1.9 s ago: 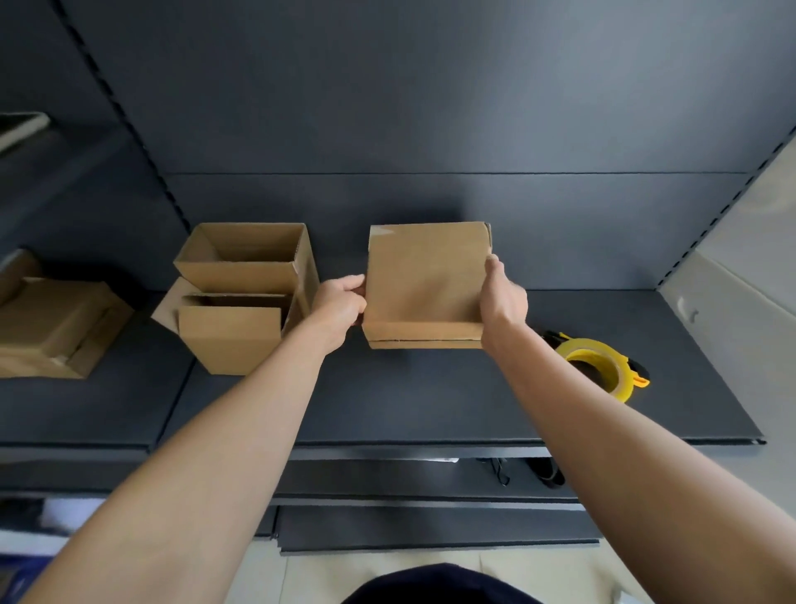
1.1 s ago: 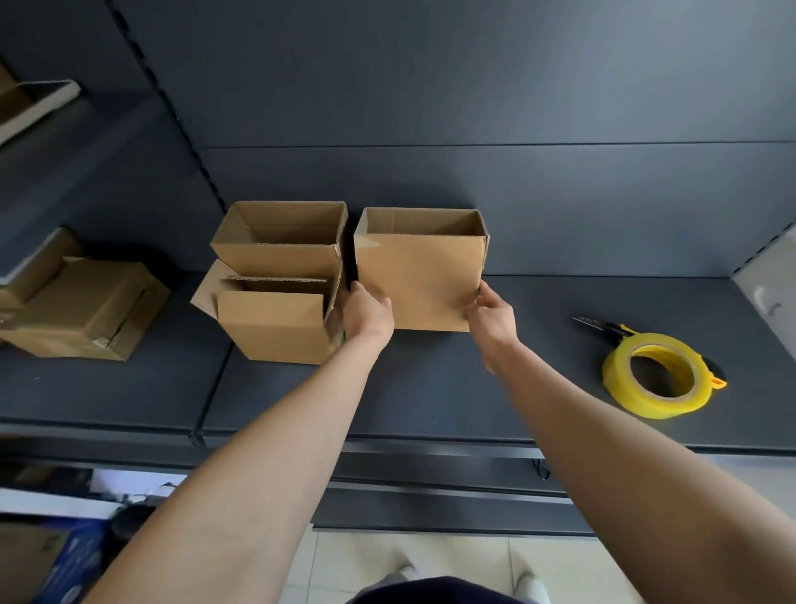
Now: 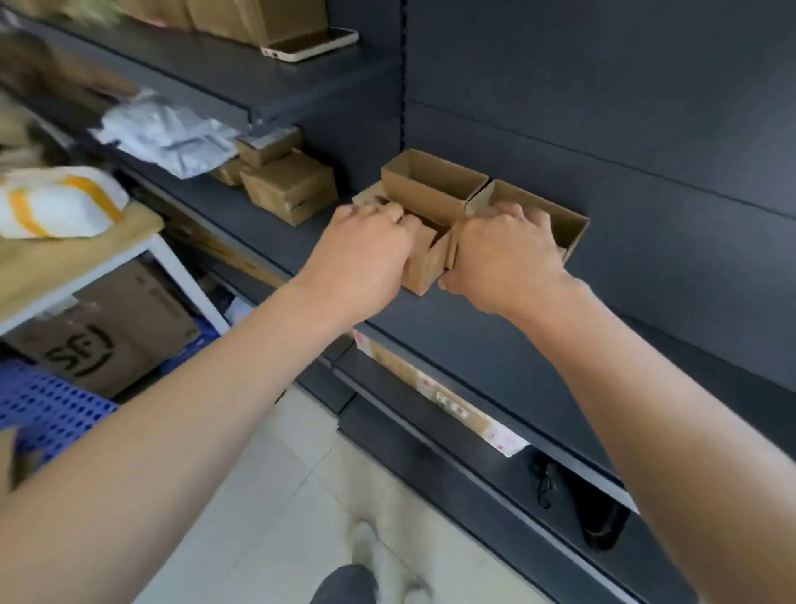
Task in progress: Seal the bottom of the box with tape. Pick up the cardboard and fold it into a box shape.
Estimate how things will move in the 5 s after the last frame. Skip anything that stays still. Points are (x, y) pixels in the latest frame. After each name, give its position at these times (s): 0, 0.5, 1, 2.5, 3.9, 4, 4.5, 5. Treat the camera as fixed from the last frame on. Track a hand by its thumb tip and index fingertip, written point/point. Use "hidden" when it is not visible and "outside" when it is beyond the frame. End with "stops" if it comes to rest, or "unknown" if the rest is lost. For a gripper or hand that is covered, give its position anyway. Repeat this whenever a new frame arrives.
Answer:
foldable cardboard box: hidden outside outside outside (242, 382) (311, 388) (508, 389) (580, 372)
left hand: (395, 246)/(406, 229) outside outside outside (143, 423)/(144, 392) (215, 434)/(209, 396) (438, 396)/(424, 359) (545, 354)/(518, 339)
right hand: (450, 266)/(463, 236) outside outside outside/(9, 479) (241, 459)/(289, 440) (318, 473)/(360, 461) (542, 449)/(567, 465) (645, 418)/(677, 439)

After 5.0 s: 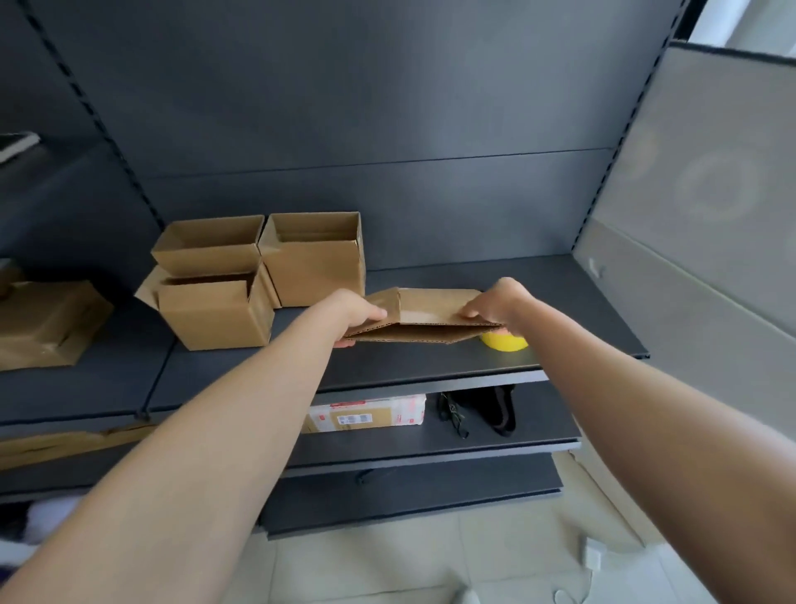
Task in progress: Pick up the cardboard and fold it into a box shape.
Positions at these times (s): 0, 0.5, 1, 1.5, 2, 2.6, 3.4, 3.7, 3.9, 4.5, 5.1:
foldable cardboard box: (420, 315) (422, 311) (418, 297) (411, 288) (411, 285) (413, 283) (416, 287) stops
left hand: (389, 315)/(366, 319) (392, 301)/(375, 314) (401, 263)/(366, 279) (392, 254)/(361, 283) (378, 251)/(362, 267) (385, 271)/(375, 265) (381, 271)/(372, 262) (371, 264)/(363, 258) (370, 257)/(367, 259) (376, 261)/(371, 250) (393, 269)/(372, 245)
right hand: (468, 314)/(488, 312) (479, 290)/(469, 284) (449, 248)/(473, 264) (429, 248)/(465, 245) (440, 269)/(451, 250) (450, 277)/(442, 257) (442, 263)/(438, 257) (456, 238)/(451, 253) (460, 243)/(449, 256) (452, 238)/(448, 249) (440, 231)/(453, 255)

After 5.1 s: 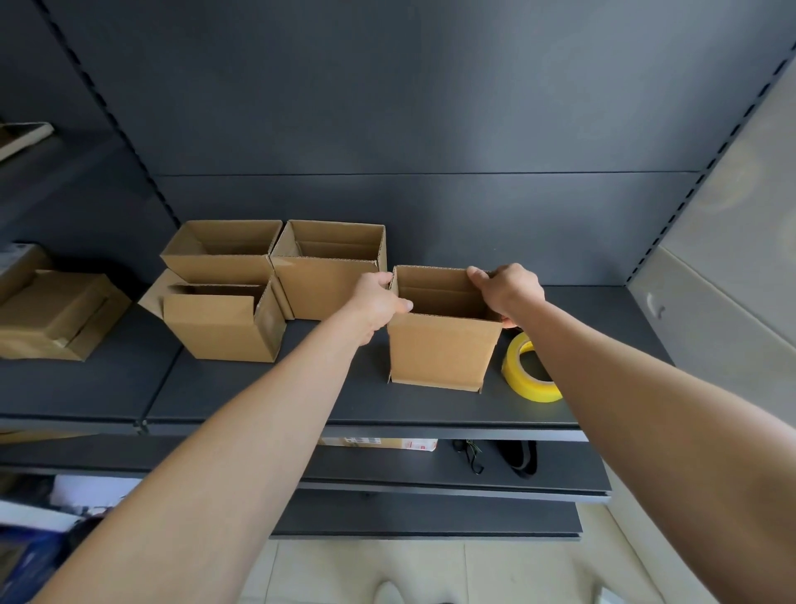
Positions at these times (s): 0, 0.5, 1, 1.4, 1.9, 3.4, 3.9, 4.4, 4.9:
left hand: (410, 306)/(391, 272) (399, 312)/(416, 295) (428, 317)/(422, 300) (438, 312)/(417, 293) (436, 310)/(417, 290) (424, 289)/(418, 293) (428, 323)/(419, 297) (425, 323)/(393, 289) (424, 319)/(411, 290)
right hand: (471, 264)/(484, 290) (472, 264)/(484, 286) (503, 299)/(484, 299) (482, 287)/(481, 304) (465, 308)/(474, 314) (485, 321)/(475, 292) (482, 258)/(475, 285) (478, 259)/(479, 285) (476, 288)/(474, 291)

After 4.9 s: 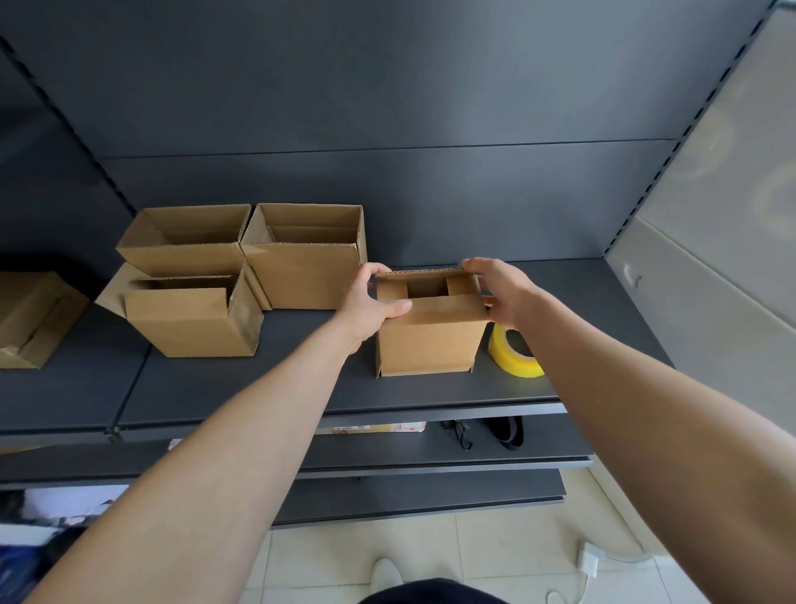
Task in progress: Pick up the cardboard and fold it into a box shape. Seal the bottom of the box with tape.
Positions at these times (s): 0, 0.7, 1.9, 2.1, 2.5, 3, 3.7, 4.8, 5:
foldable cardboard box: (429, 323) (423, 321) (457, 298) (459, 301) (456, 298) (457, 298) (444, 302) stops
yellow tape roll: (514, 351) (514, 351) (514, 351) (514, 351) (532, 345) (533, 331) (482, 236) (469, 239) (467, 240)
left hand: (410, 302)/(394, 272) (407, 286)/(396, 290) (414, 272)/(389, 261) (406, 275)/(387, 266) (403, 269)/(395, 247) (429, 264)/(435, 267) (426, 252)/(430, 255) (431, 213)/(429, 233) (432, 206)/(431, 220)
right hand: (461, 268)/(459, 270) (458, 283)/(461, 268) (450, 270)/(469, 262) (446, 269)/(464, 258) (509, 319)/(510, 320) (513, 344)/(521, 336) (475, 219)/(469, 227) (449, 221)/(453, 221) (449, 215)/(456, 217)

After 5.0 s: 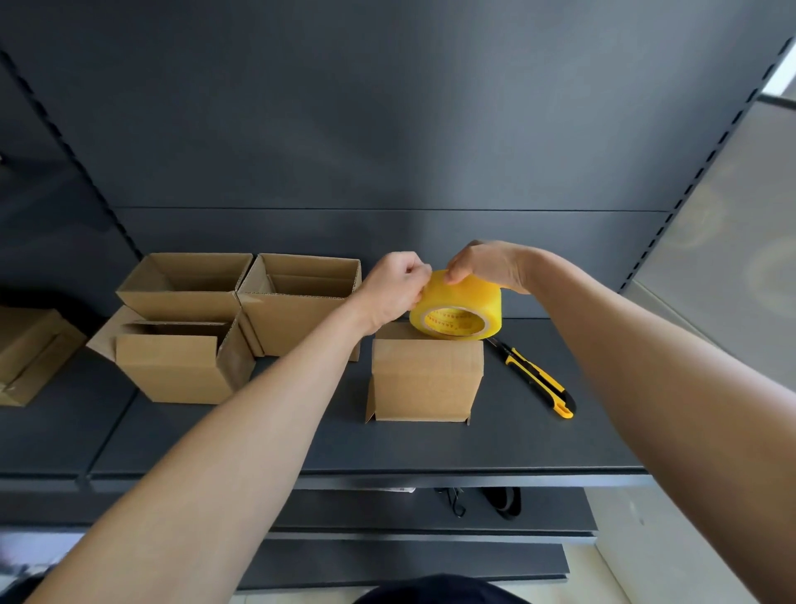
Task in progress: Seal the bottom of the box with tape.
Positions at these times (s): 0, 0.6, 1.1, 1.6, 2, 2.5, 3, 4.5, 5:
foldable cardboard box: (425, 374) (425, 374) (425, 374) (425, 374) (425, 374) (425, 374) (425, 374) (448, 359) (449, 359)
yellow tape roll: (455, 305) (455, 300) (454, 314) (445, 312) (448, 309) (435, 308) (466, 308) stops
left hand: (424, 269)/(420, 283) (408, 348)/(410, 337) (407, 319)/(408, 322) (407, 276)/(399, 295) (406, 246)/(394, 260) (388, 291)/(391, 304) (403, 293)/(406, 307) (391, 309)/(399, 313) (385, 311)/(392, 309)
right hand: (440, 278)/(447, 279) (443, 268)/(447, 264) (436, 276)/(440, 281) (412, 271)/(441, 293) (411, 264)/(451, 292) (416, 271)/(436, 294) (436, 275)/(468, 283) (415, 280)/(458, 277) (417, 275)/(455, 282)

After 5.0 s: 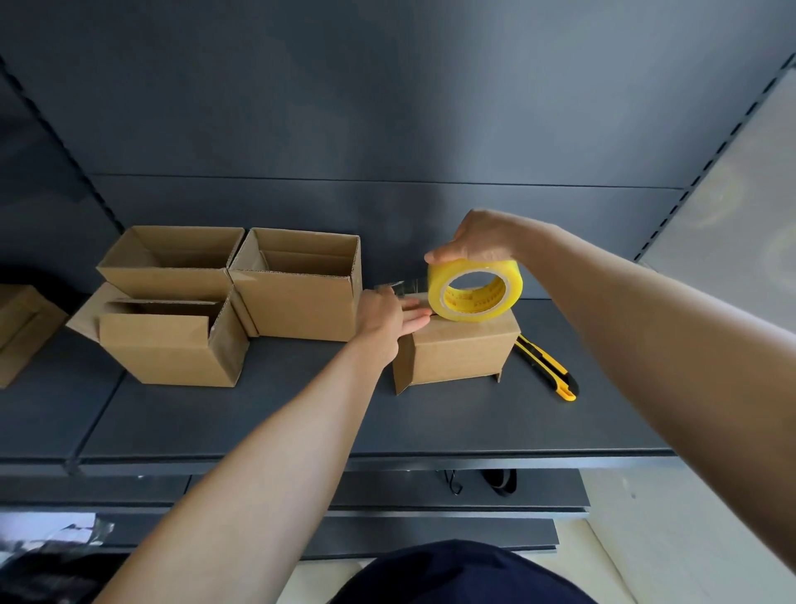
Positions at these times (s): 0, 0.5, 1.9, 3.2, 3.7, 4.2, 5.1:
yellow tape roll: (474, 285) (491, 276) (491, 296) (496, 294) (509, 291) (543, 300) (552, 331)
left hand: (388, 291)/(394, 289) (399, 287)/(405, 290) (386, 311)/(391, 317) (454, 365)/(432, 281) (444, 359)/(434, 284) (434, 358)/(432, 288) (432, 374)/(429, 303)
right hand: (423, 253)/(463, 261) (443, 240)/(481, 246) (436, 284)/(454, 265) (444, 281)/(464, 265) (449, 274)/(498, 262) (482, 281)/(527, 273) (488, 312)/(529, 302)

